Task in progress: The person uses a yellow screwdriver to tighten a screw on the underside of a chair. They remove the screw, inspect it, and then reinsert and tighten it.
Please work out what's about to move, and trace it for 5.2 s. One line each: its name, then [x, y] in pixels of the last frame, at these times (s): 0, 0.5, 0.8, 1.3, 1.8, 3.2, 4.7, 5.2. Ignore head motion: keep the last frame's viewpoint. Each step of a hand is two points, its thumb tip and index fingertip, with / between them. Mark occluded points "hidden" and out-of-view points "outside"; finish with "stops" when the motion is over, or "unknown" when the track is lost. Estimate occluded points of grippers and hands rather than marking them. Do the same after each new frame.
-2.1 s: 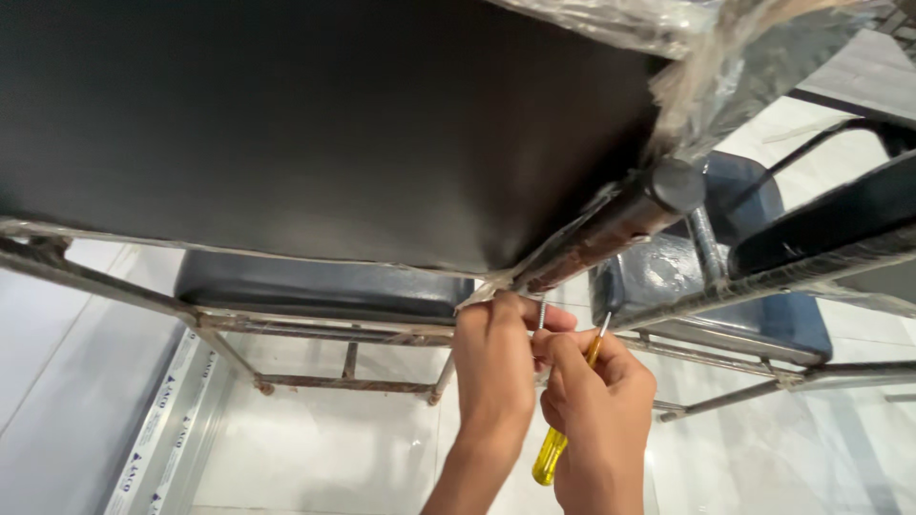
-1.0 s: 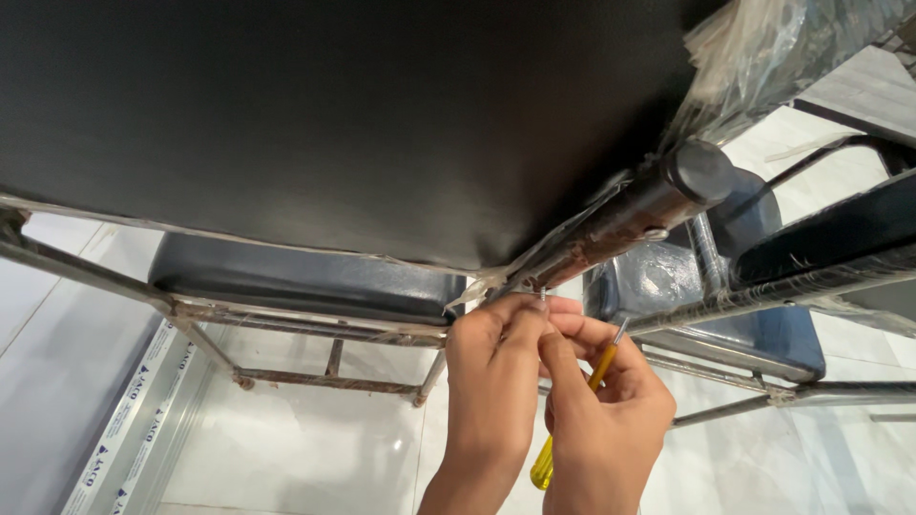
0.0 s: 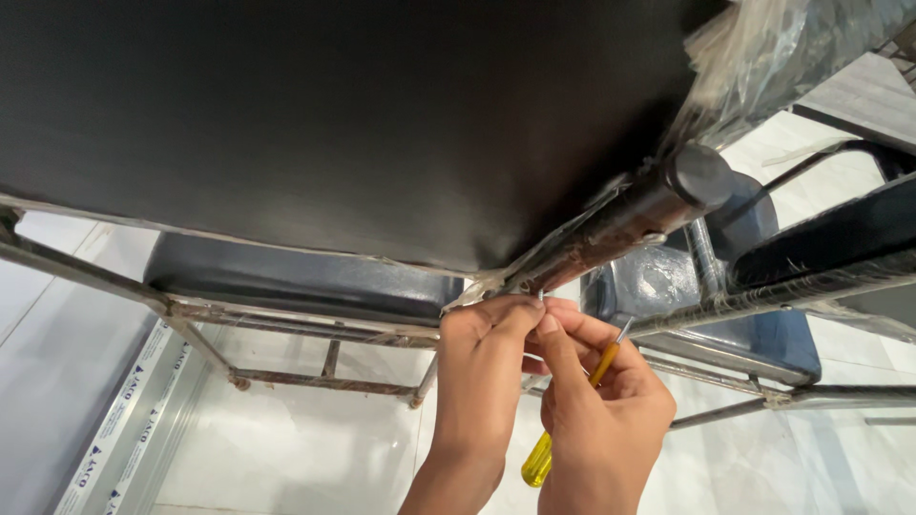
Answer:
yellow screwdriver: [578, 402] [578, 402] [577, 403] [574, 399] [576, 398] [576, 384] [573, 385] [561, 384]
left hand: [528, 304]/[563, 319] [532, 300]/[566, 311] [533, 296]/[563, 305] [537, 291]/[562, 310] [531, 304]/[560, 314] [524, 294]/[549, 307] [536, 292]/[543, 294] [528, 294]/[527, 291]

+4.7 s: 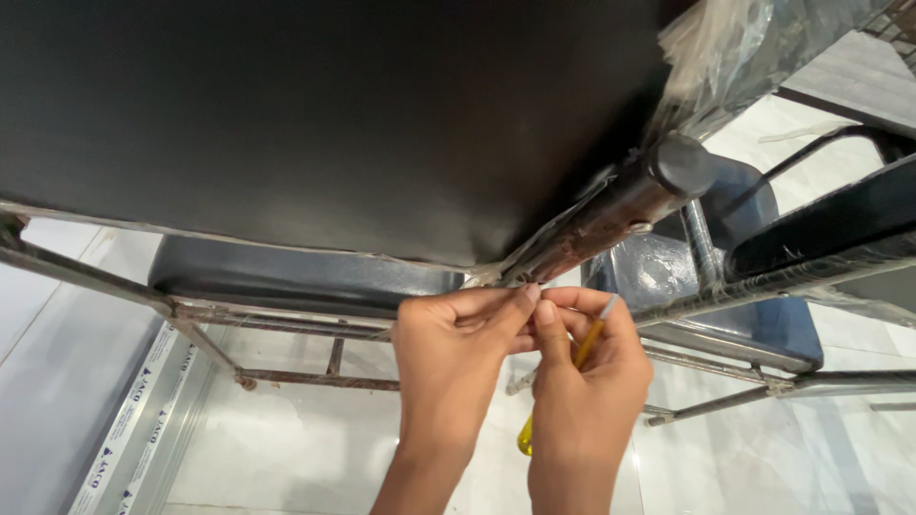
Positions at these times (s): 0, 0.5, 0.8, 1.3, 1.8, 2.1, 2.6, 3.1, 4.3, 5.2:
yellow screwdriver: [568, 376] [556, 375] [564, 386] [565, 388] [576, 362] [559, 368] [563, 375] [570, 396] [569, 376] [556, 375]
silver screw: [541, 290] [535, 290] [536, 284] [532, 284] [533, 286] [532, 285] [531, 292] [539, 313] [533, 291] [527, 283]
left hand: [529, 284]/[537, 286] [522, 286]/[521, 284] [525, 290]/[509, 270] [522, 278]/[519, 252] [515, 288]/[517, 254] [518, 281]/[518, 253] [518, 277]/[519, 254] [540, 299]/[523, 257] [518, 285]/[515, 266] [512, 288]/[504, 266]
right hand: [543, 302]/[548, 301] [545, 304]/[542, 298] [542, 299]/[537, 312] [541, 310]/[536, 319] [544, 298]/[538, 306] [539, 292]/[532, 305] [533, 318]/[531, 324] [531, 330]/[534, 341] [537, 309]/[539, 311] [536, 296]/[525, 311]

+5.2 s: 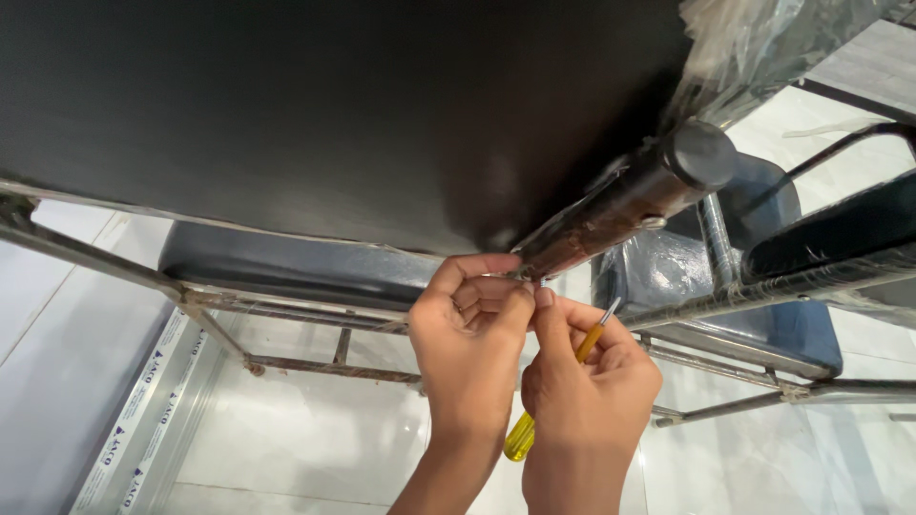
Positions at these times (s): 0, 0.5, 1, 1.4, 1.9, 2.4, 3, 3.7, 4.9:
yellow screwdriver: [567, 378] [568, 363] [565, 364] [564, 367] [566, 361] [562, 363] [577, 405] [594, 400] [591, 410]
silver screw: [540, 283] [542, 284] [539, 283] [547, 289] [542, 292] [542, 295] [545, 297] [545, 287] [550, 299]
left hand: [524, 288]/[517, 265] [527, 287]/[532, 253] [537, 285]/[536, 258] [541, 287]/[545, 266] [538, 292]/[536, 274] [530, 288]/[534, 263] [527, 308]/[519, 281] [549, 296]/[567, 306] [558, 318]/[569, 337]
right hand: [549, 296]/[537, 311] [547, 296]/[546, 311] [553, 292]/[545, 299] [557, 293]/[546, 314] [548, 303]/[544, 326] [544, 296]/[536, 316] [566, 311]/[537, 334] [592, 312]/[563, 326] [586, 326]/[563, 346]

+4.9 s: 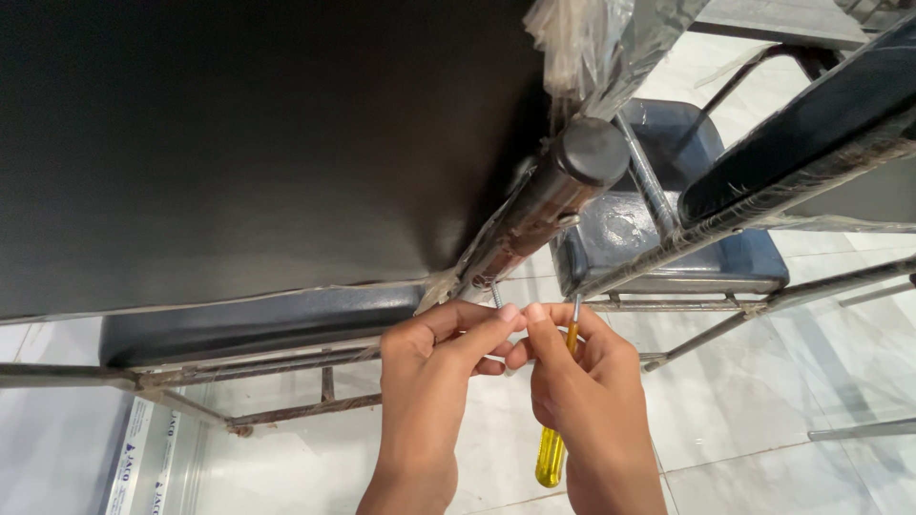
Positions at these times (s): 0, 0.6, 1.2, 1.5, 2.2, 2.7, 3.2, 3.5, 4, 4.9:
yellow screwdriver: [563, 391] [568, 437] [535, 434] [532, 439] [526, 431] [522, 425] [521, 427] stops
left hand: [507, 313]/[524, 327] [496, 308]/[521, 319] [496, 308]/[519, 322] [496, 310]/[520, 323] [491, 301]/[517, 316] [488, 303]/[514, 317] [494, 307]/[512, 318] [491, 303]/[510, 314] [490, 305]/[512, 314] [493, 306]/[503, 321]
right hand: [540, 311]/[524, 335] [574, 367]/[502, 369] [522, 398]/[488, 373] [528, 387]/[475, 374] [525, 383]/[482, 362] [510, 379]/[516, 370] [509, 381]/[512, 367] [511, 371]/[510, 362] [500, 364]/[502, 360] [501, 362]/[503, 355]

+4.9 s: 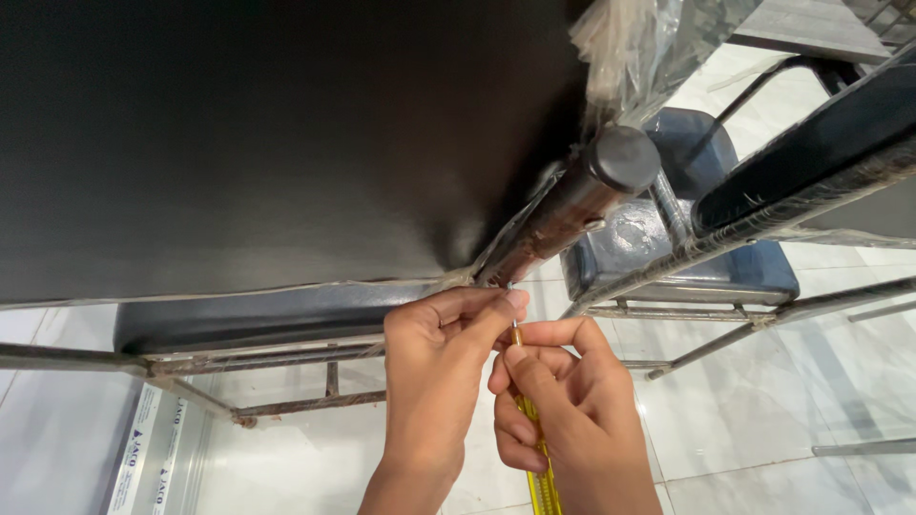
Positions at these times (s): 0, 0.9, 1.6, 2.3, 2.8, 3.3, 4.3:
left hand: [514, 297]/[523, 313] [521, 294]/[526, 306] [517, 291]/[519, 300] [516, 300]/[520, 303] [524, 305]/[524, 309] [519, 295]/[518, 303] [500, 277]/[491, 285]

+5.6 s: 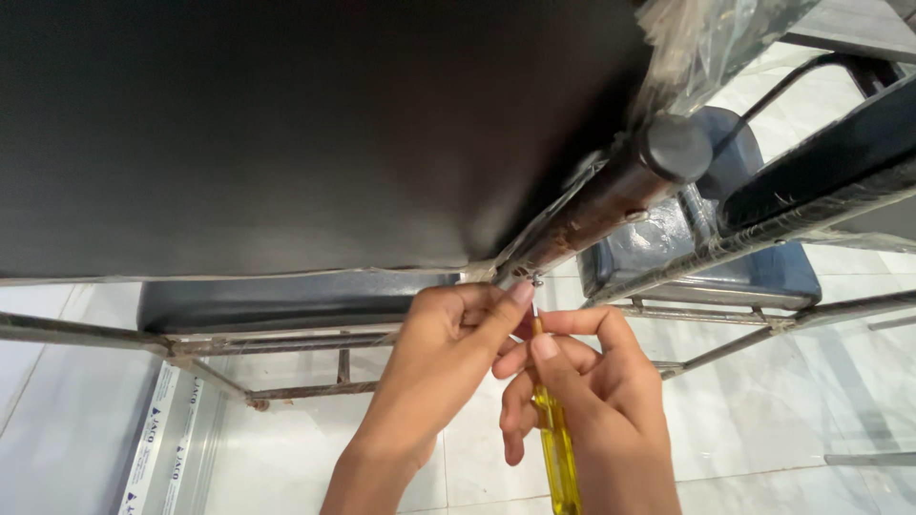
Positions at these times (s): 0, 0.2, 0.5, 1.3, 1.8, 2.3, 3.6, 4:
yellow screwdriver: [552, 415] [555, 407] [551, 402] [551, 398] [546, 400] [537, 405] [555, 394] [557, 401]
left hand: [527, 286]/[530, 335] [539, 298]/[542, 334] [548, 305]/[552, 335] [548, 295]/[547, 314] [536, 303]/[552, 324] [531, 303]/[556, 321] [549, 305]/[543, 312] [559, 302]/[542, 317]
right hand: [543, 334]/[534, 329] [560, 342]/[543, 334] [555, 331]/[544, 332] [561, 332]/[540, 344] [555, 391]/[510, 370] [526, 400]/[522, 377] [551, 381]/[548, 371] [570, 365]/[536, 369]

